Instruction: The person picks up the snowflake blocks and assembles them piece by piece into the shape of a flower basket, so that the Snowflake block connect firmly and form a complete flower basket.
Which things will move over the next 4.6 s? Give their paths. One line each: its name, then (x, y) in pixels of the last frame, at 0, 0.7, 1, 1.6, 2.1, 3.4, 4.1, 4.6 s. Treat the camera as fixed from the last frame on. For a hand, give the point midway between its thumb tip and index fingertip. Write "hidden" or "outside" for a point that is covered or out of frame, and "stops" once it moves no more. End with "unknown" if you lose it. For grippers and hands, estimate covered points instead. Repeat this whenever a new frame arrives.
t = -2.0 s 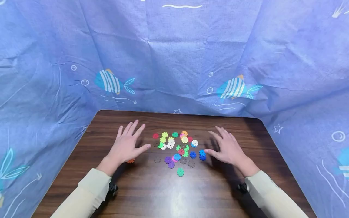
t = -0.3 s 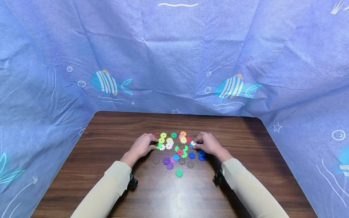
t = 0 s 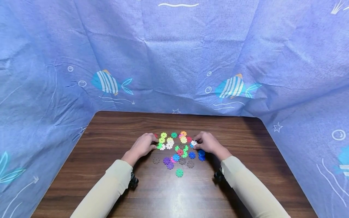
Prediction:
white snowflake block: (194, 143) (193, 145) (191, 141) (181, 134) (180, 133) (178, 135) (174, 131) (173, 129)
left hand: (157, 145) (156, 146) (157, 142) (172, 136) (173, 136) (176, 138) (170, 132) (168, 132)
right hand: (193, 145) (194, 145) (192, 141) (183, 133) (182, 132) (180, 134) (184, 138) (184, 139)

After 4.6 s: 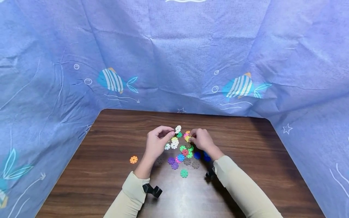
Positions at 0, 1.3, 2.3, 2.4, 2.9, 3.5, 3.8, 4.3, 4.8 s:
white snowflake block: (178, 129) (183, 135) (178, 131) (178, 131) (178, 132) (181, 133) (181, 133) (182, 132) (175, 135)
yellow snowflake block: (188, 139) (186, 136) (182, 134) (182, 134) (181, 135) (184, 136) (184, 137) (183, 136) (179, 134)
left hand: (174, 132) (179, 138) (174, 134) (174, 134) (176, 136) stops

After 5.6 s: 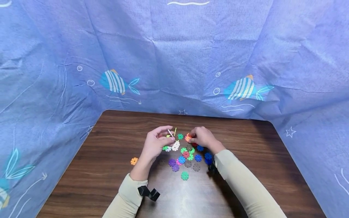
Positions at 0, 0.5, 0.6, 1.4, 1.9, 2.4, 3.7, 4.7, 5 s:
dark brown snowflake block: (174, 137) (174, 138) (174, 138) (178, 140) (179, 142) (176, 139) hidden hidden hidden
white snowflake block: (170, 133) (170, 134) (170, 134) (175, 136) (176, 137) (172, 135) hidden hidden hidden
yellow snowflake block: (175, 131) (175, 131) (175, 131) (180, 135) (181, 137) (177, 132) (170, 133) (174, 138) (174, 138)
orange snowflake block: (188, 138) (189, 136) (189, 134) (185, 137) (183, 140) (181, 135) (174, 131) (177, 136) (177, 137)
left hand: (173, 134) (173, 134) (173, 134) (177, 137) (178, 139) (174, 136) (173, 134) (179, 139) (178, 140)

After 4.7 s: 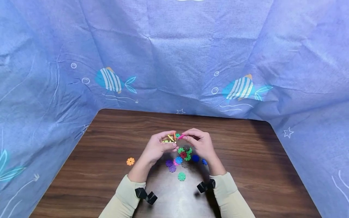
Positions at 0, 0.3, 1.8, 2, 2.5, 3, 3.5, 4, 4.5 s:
pink snowflake block: (181, 137) (180, 139) (177, 136) (176, 135) (176, 135) (177, 135) (178, 137) (178, 137) (173, 135)
orange snowflake block: hidden hidden (187, 137) (187, 137) (187, 130) (185, 135) (182, 139) (183, 138) (178, 134)
right hand: (183, 137) (182, 139) (187, 136) (186, 138) (187, 129) (189, 134) (185, 138) (187, 137) (195, 143)

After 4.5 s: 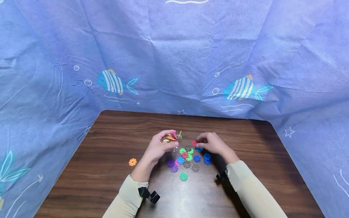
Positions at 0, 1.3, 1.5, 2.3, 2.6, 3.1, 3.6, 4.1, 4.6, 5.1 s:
dark brown snowflake block: hidden hidden hidden (183, 145) (183, 143) (174, 133) (174, 134) (178, 137) (179, 139) (180, 140)
white snowflake block: hidden hidden hidden (184, 151) (185, 148) (178, 138) (178, 139) (181, 143) (183, 144) (184, 146)
yellow snowflake block: hidden hidden hidden (179, 150) (181, 149) (173, 140) (174, 140) (176, 143) (178, 145) (179, 146)
pink snowflake block: (175, 135) (175, 135) (176, 135) (178, 142) (178, 141) (169, 132) (169, 133) (172, 135) (174, 137) (175, 139)
orange snowflake block: (180, 134) (180, 134) (181, 135) (181, 138) (180, 137) (171, 128) (171, 129) (175, 132) (176, 134) (176, 136)
red snowflake block: (194, 144) (186, 137) (184, 138) (186, 141) (185, 138) (175, 127) (176, 128) (180, 131) (181, 132) (181, 134)
blue snowflake block: (199, 149) hidden hidden hidden hidden (200, 148) (199, 140) (188, 132) (185, 135) (184, 137)
left hand: (177, 139) (177, 138) (179, 138) (179, 141) (180, 139) (170, 130) (172, 131) (175, 133) (176, 135) (178, 138)
right hand: (197, 143) (188, 137) (188, 138) (188, 139) (189, 136) (199, 146) (199, 141) (191, 132) (188, 135) (187, 136)

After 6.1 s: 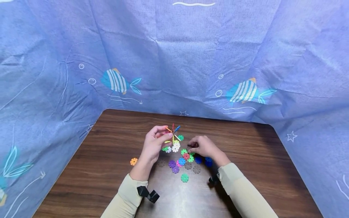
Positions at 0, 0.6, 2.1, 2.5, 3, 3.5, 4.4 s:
dark brown snowflake block: (173, 134) (175, 134) (180, 139) (175, 137) (173, 138) hidden hidden
white snowflake block: (177, 138) (179, 138) (184, 141) (180, 137) (179, 138) (181, 136) (182, 141)
yellow snowflake block: (173, 140) (176, 141) (181, 145) (178, 142) (180, 142) (182, 141) (185, 146)
orange snowflake block: (169, 130) (170, 132) (174, 137) (169, 137) (167, 138) hidden hidden
red snowflake block: (173, 127) (174, 128) (176, 134) (170, 133) (169, 133) hidden hidden
blue snowflake block: (178, 128) (179, 130) (181, 132) (175, 130) (173, 131) (173, 135) (174, 141)
dark brown snowflake block: (190, 148) (187, 140) (185, 136) (179, 133) (177, 133) hidden hidden
red snowflake block: (187, 156) (187, 156) (187, 156) (187, 156) (187, 156) (193, 133) (188, 136)
left hand: (170, 132) (172, 134) (178, 137) (174, 137) (176, 139) (177, 137) (180, 141)
right hand: (188, 150) (189, 140) (191, 136) (190, 150) (187, 157) (193, 135) (189, 136)

